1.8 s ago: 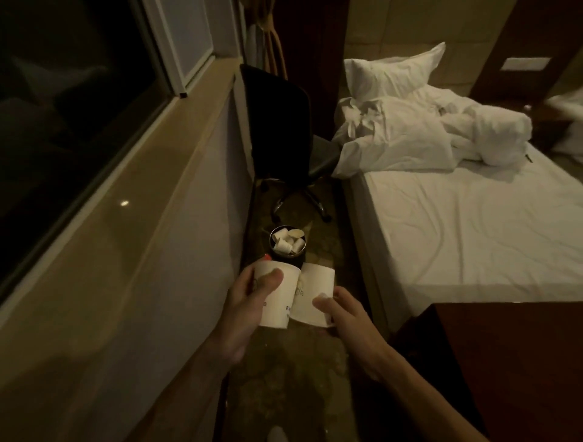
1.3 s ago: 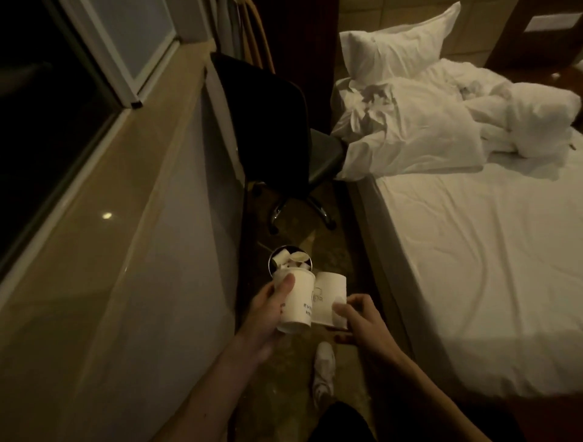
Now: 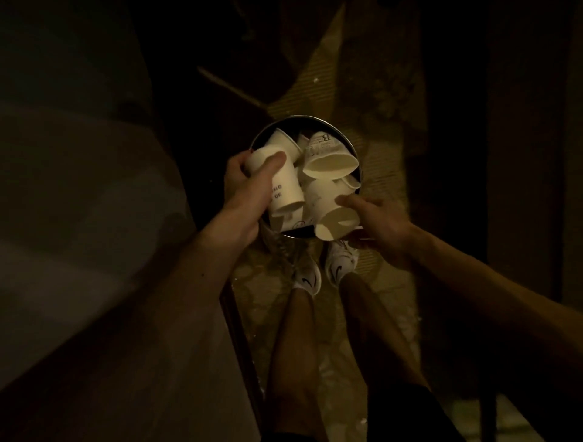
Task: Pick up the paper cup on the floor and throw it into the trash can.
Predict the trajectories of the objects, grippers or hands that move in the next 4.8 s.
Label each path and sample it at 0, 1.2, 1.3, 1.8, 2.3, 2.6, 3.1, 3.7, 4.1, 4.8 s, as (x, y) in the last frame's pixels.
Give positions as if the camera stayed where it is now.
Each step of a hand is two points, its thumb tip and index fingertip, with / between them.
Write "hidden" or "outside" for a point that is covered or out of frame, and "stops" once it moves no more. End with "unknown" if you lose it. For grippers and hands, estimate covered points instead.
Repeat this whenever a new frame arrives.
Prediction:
white paper cup with smiley and text: (277, 180) (313, 178) (313, 178) hidden hidden hidden hidden hidden hidden hidden
white paper cup with faint drawing: (332, 209) (341, 219) (341, 219) hidden hidden hidden hidden hidden hidden hidden
left hand: (280, 155)/(254, 153) (455, 62)/(411, 73) unknown
right hand: (337, 195)/(342, 203) (491, 223)/(501, 218) unknown

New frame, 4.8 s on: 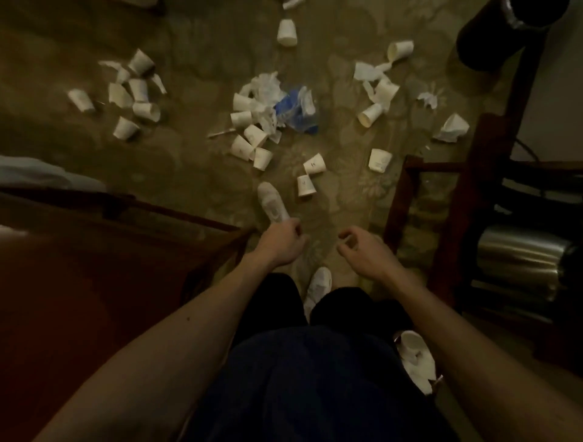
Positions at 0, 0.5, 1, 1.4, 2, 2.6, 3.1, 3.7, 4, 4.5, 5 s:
doodle-patterned paper cup: (306, 186) (306, 186) (306, 186) (309, 185) (295, 164) (285, 162) (284, 145) outside outside hidden hidden
white paper cup with round logo: (314, 164) (314, 164) (312, 163) (316, 172) (302, 148) (289, 151) (290, 132) outside outside hidden hidden
white paper cup with small print: (262, 159) (262, 159) (262, 159) (262, 159) (262, 159) (261, 158) (265, 157) outside hidden hidden hidden
left hand: (307, 234)/(302, 236) (302, 164)/(300, 166) (305, 175)/(293, 175) (313, 184)/(300, 181) (292, 158)/(288, 164) (265, 163)/(252, 161) (273, 155)/(265, 166) outside unknown
right hand: (335, 239)/(336, 234) (319, 161)/(319, 163) (312, 158)/(309, 148) (318, 170)/(309, 156) (295, 141)/(294, 153) (281, 145)/(282, 154) (283, 124)/(283, 138) outside unknown

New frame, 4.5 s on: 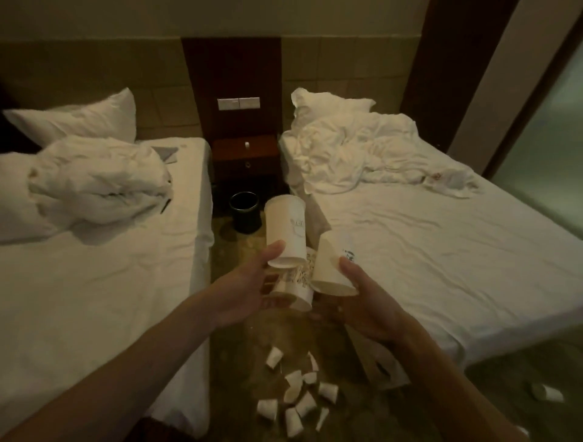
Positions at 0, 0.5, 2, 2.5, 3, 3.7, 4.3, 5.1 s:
doodle-patterned paper cup: (296, 284) (251, 169) (234, 126) (242, 153) (245, 192) (248, 202) hidden hidden
white paper cup with round logo: (335, 262) (276, 156) (244, 125) (246, 152) (245, 186) (245, 197) hidden hidden
white paper cup with small print: (286, 231) (233, 141) (221, 121) (231, 154) (234, 194) (239, 201) hidden hidden
left hand: (287, 250)/(294, 252) (235, 143)/(247, 158) (223, 117)/(232, 126) (234, 149)/(239, 156) (239, 189)/(243, 194) (244, 198)/(243, 206) (255, 194)/(256, 195) (307, 296)/(310, 295)
right hand: (336, 262)/(317, 263) (282, 147)/(271, 161) (247, 121)/(246, 126) (245, 148)/(247, 152) (243, 184)/(246, 183) (250, 194)/(250, 194) (260, 197)/(260, 195) (299, 275)/(297, 275)

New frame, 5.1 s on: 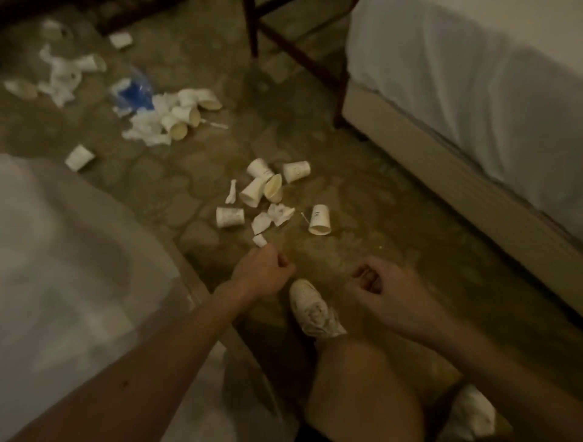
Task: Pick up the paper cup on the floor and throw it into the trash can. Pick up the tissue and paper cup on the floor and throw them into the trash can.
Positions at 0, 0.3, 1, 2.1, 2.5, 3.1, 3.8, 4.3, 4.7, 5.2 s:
small tissue scrap: (260, 241) (260, 241) (266, 240) (281, 233) (286, 230) (284, 235) hidden hidden hidden hidden
crumpled white tissue: (281, 214) (281, 214) (275, 213) (310, 195) (294, 200) (276, 222) (273, 226) (288, 226) (301, 227) hidden
crumpled white tissue: (261, 222) (261, 222) (261, 222) (261, 222) (261, 222) (261, 222) (261, 217) (273, 220) (297, 216) (321, 219)
cotton swab: (305, 218) (305, 218) (305, 218) (307, 218) (279, 210) hidden hidden hidden hidden hidden
paper cup with cartoon print: (320, 220) (320, 220) (320, 220) (320, 220) (320, 220) (320, 220) (320, 220) (320, 220) (320, 220) (333, 215)
left hand: (297, 264)/(291, 270) (278, 243)/(274, 238) (277, 244)/(265, 233) (301, 218)/(301, 213) (278, 217)/(277, 210) (267, 217)/(278, 219) (252, 214)/(255, 213) (272, 215)/(274, 224) (293, 209)/(299, 213) (318, 209)/(324, 217)
right hand: (345, 283)/(350, 278) (298, 235)/(297, 228) (279, 220)/(272, 210) (310, 198)/(309, 194) (294, 201)/(292, 200) (279, 222)/(273, 227) (266, 209)/(263, 214) (272, 196)/(270, 223) (298, 200)/(299, 208) (328, 209)/(334, 204)

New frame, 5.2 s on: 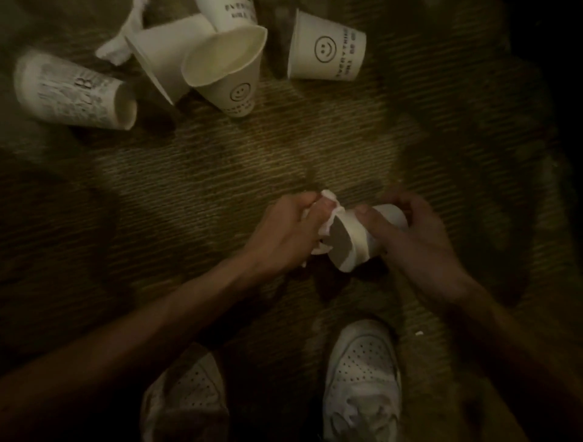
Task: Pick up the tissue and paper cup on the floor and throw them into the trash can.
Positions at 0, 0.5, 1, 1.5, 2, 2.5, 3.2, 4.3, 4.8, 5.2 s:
crumpled white tissue: (328, 210) (565, 20) hidden hidden hidden outside hidden hidden hidden hidden
left hand: (332, 192)/(338, 216) outside unknown

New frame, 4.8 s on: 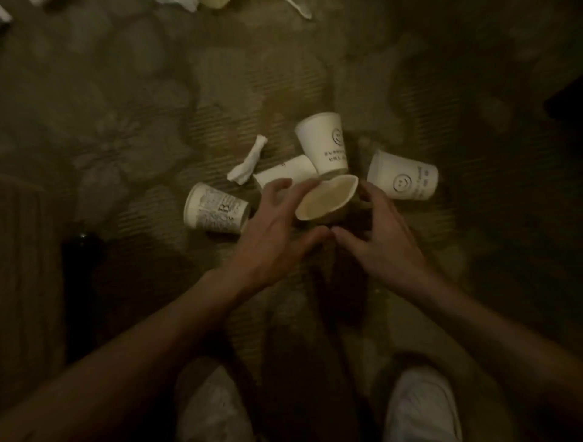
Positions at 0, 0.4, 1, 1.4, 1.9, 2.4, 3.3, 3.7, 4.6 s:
squashed smiley paper cup: (327, 200) (326, 206) (348, 226) (357, 223) (354, 221) (361, 160) (332, 135) (411, 220) hidden
white paper cup with line drawing: (285, 172) (285, 172) (285, 172) (292, 158) (296, 184) (278, 171) (298, 167) (311, 240) hidden
left hand: (327, 229)/(319, 179) (324, 211)/(320, 222) (318, 202)/(322, 213) (302, 163)/(293, 138) (307, 203)/(292, 163) (287, 152)/(283, 162) (304, 139)/(309, 147) (363, 201)/(353, 216) unknown
right hand: (329, 227)/(357, 176) (310, 236)/(336, 174) (325, 239)/(340, 207) (338, 223)/(340, 208) (335, 219)/(340, 209) (338, 155)/(351, 149) (306, 136)/(332, 124) (356, 208)/(375, 206) unknown

